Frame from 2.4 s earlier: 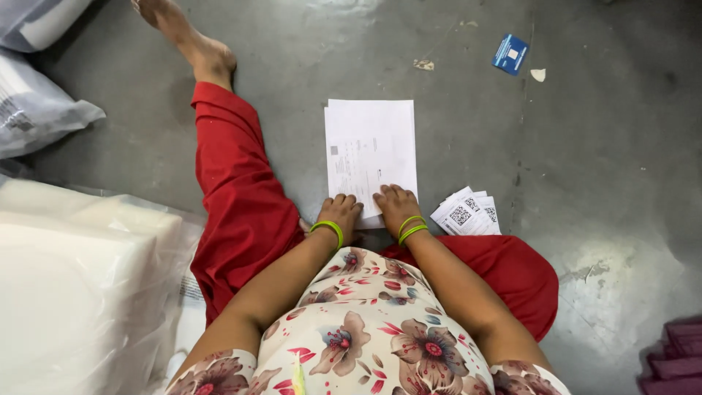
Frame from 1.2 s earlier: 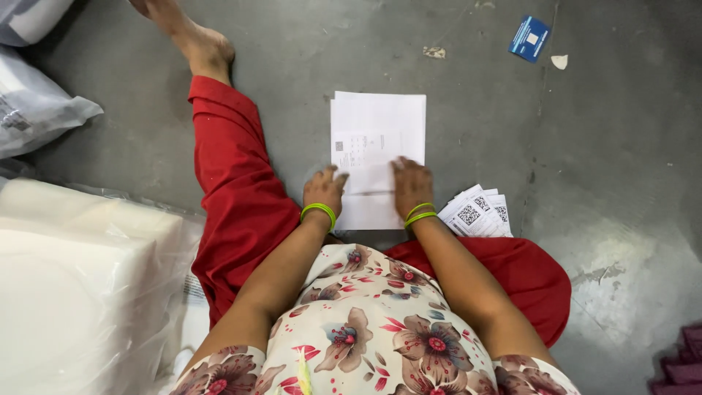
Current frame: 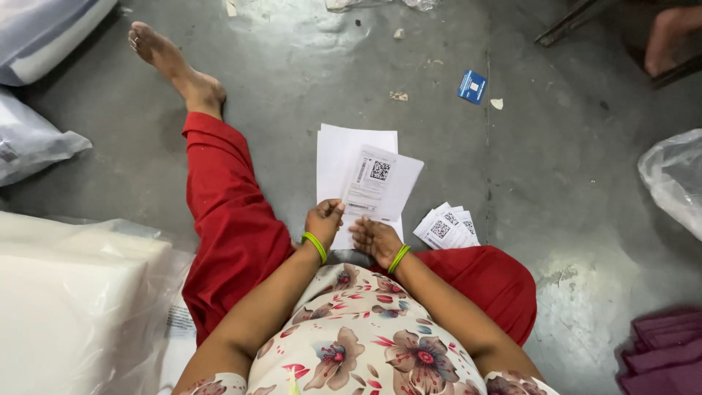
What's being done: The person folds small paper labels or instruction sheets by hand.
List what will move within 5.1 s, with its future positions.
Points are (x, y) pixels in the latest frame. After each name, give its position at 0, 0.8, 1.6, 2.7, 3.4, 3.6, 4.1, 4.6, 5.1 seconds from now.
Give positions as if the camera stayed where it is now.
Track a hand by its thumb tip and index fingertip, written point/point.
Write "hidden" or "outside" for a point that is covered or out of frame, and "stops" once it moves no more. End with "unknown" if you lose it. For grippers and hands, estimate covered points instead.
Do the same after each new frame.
white shipping label sheet with QR code: (380, 184) (367, 196) (369, 202) (365, 202) (366, 201) (362, 202) (367, 202) (450, 210) (450, 220)
left hand: (343, 205)/(344, 204) (346, 232)/(342, 213) (342, 204)/(336, 198) (337, 210)/(345, 205) (341, 217)/(342, 203) (336, 217)/(338, 209) (346, 231)/(350, 214) (349, 245)/(353, 222) (352, 241)/(355, 222)
right hand: (364, 218)/(359, 221) (393, 217)/(387, 211) (393, 213)/(399, 216) (387, 217)/(383, 204) (389, 245)/(400, 214) (388, 230)/(392, 206) (377, 217)/(380, 199) (472, 213)/(473, 210) (473, 229)/(474, 229)

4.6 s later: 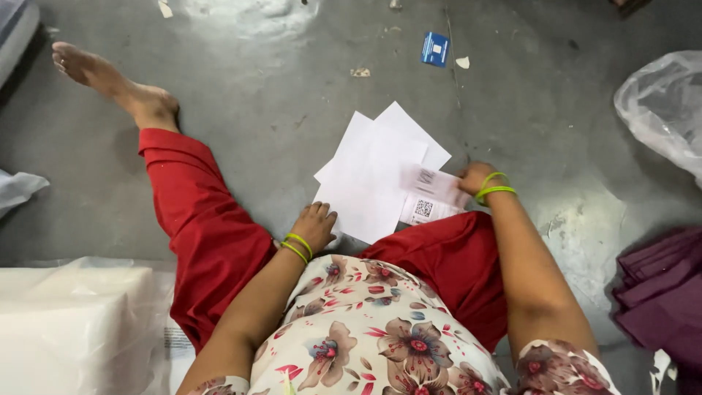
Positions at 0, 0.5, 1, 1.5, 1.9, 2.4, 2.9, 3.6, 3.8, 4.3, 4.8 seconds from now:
white shipping label sheet with QR code: (371, 182) (371, 182) (380, 181) (345, 163) (335, 170) (334, 172) (335, 193) (340, 187) (340, 187) (346, 192) (346, 205)
white shipping label sheet with QR code: (389, 137) (389, 137) (392, 134) (338, 152) (322, 145) stops
left hand: (333, 238)/(334, 214) (336, 234)/(336, 214) (338, 235)/(337, 213) (337, 242)/(337, 215) (336, 240)/(333, 214) (315, 215)/(318, 207) (313, 208)/(296, 189) (310, 209)/(288, 186) (310, 209)/(288, 186) (311, 204)/(311, 201) (322, 228)/(321, 204)
right hand: (458, 185)/(459, 181) (462, 200)/(463, 199) (443, 161)/(459, 152) (368, 155)/(377, 133) (378, 187)/(394, 163) (396, 189)/(395, 177) (382, 200)/(389, 197) (386, 190)/(398, 177) (386, 188)/(398, 178) (388, 193)/(397, 188) (346, 224)/(332, 214)

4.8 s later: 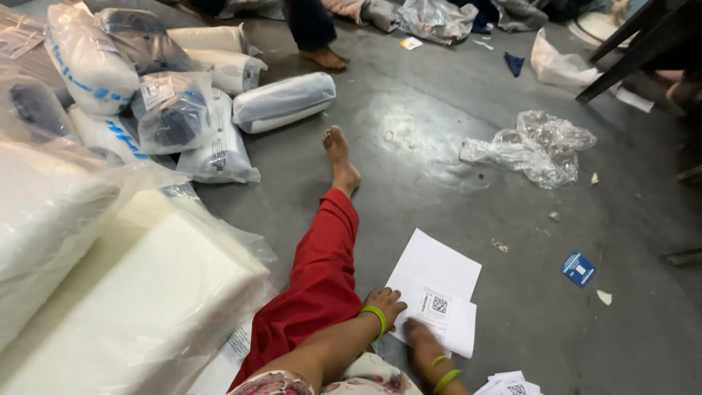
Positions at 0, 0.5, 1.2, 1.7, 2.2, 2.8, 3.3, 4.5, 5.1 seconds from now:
white shipping label sheet with QR code: (438, 315) (439, 304) (441, 299) (437, 301) (443, 292) (422, 288) (428, 287) (428, 285) (420, 282)
left hand: (393, 328)/(403, 308) (388, 316)/(404, 298) (401, 306)/(409, 297) (402, 320)/(410, 298) (400, 304)/(408, 294) (403, 302)/(394, 290) (397, 312)/(404, 307) (395, 300)/(398, 298) (395, 303)/(396, 302)
right hand: (414, 340)/(407, 322) (409, 352)/(409, 325) (463, 357)/(469, 346) (455, 334)/(466, 329) (462, 315)/(462, 305) (438, 325)/(434, 309) (451, 327)/(446, 314) (404, 332)/(401, 307) (432, 337)/(450, 313)

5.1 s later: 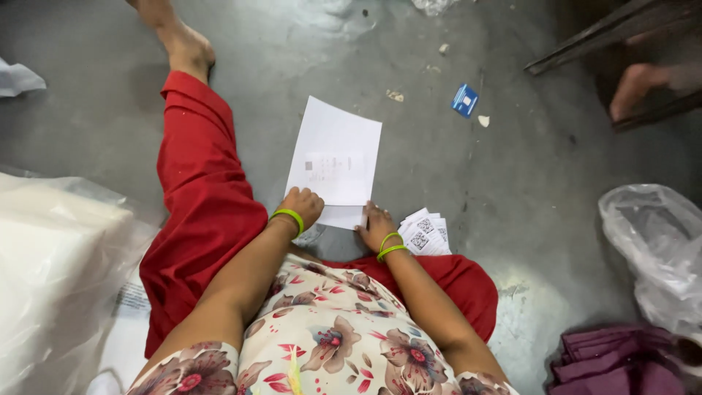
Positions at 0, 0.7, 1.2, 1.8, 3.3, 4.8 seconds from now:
white shipping label sheet with QR code: (336, 179) (362, 175) (353, 192) (357, 200) (350, 201) (353, 192)
left hand: (314, 209)/(314, 207) (336, 205)/(335, 204) (328, 220)/(326, 205) (328, 201)/(327, 195) (322, 206)/(327, 196) (317, 214)/(327, 197)
right hand: (357, 229)/(370, 201) (369, 205)/(368, 207) (379, 223)/(372, 210) (378, 218)/(379, 213) (355, 249)/(356, 217) (363, 210)/(360, 198)

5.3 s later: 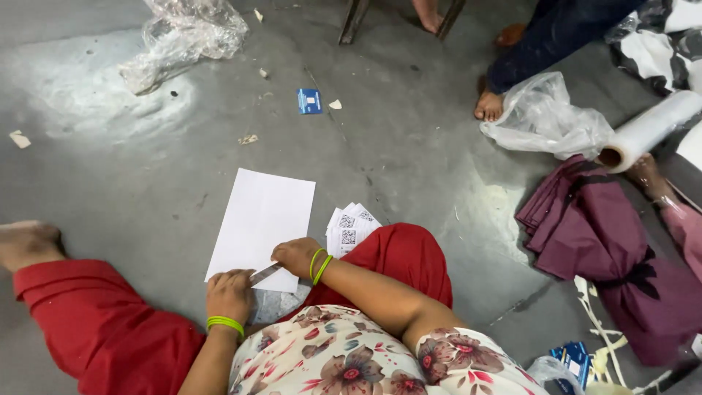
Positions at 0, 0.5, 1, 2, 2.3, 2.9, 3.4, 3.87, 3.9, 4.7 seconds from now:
white shipping label sheet with QR code: (264, 272) (251, 277) (283, 223) (343, 226) hidden hidden hidden hidden hidden hidden
white shipping label sheet with QR code: (263, 228) (263, 228) (263, 228) (263, 228) (266, 229) (236, 240) (243, 246) (245, 241) (246, 241) (239, 252)
right hand: (278, 262)/(274, 261) (261, 274)/(256, 269) (306, 216)/(302, 214) (322, 236)/(321, 227) (288, 266)/(300, 244) (264, 267)/(268, 249) (258, 290)/(259, 267) (269, 289)/(257, 264) (271, 290)/(257, 265) (283, 283)/(276, 282)

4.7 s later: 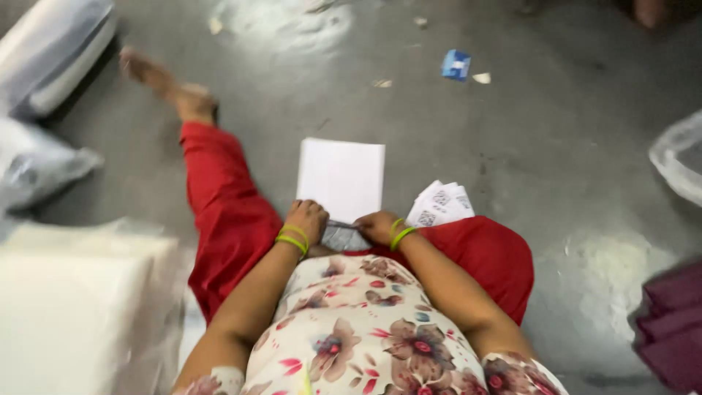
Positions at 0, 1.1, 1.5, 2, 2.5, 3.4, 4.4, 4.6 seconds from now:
white shipping label sheet with QR code: (340, 182) (344, 197) (345, 194) (344, 195) (341, 189) (339, 188) (348, 195) (349, 191)
left hand: (324, 223)/(325, 220) (310, 213)/(290, 196) (310, 208)/(293, 189) (312, 210)/(312, 194) (319, 222)/(313, 193) (322, 215)/(326, 200) (339, 247)/(338, 223) (328, 226)/(330, 218)
right hand: (361, 229)/(355, 225) (382, 204)/(392, 191) (384, 199)/(396, 185) (384, 197)/(389, 187) (335, 252)/(324, 231) (382, 230)/(387, 221) (374, 225)/(364, 218) (383, 219)/(376, 211)

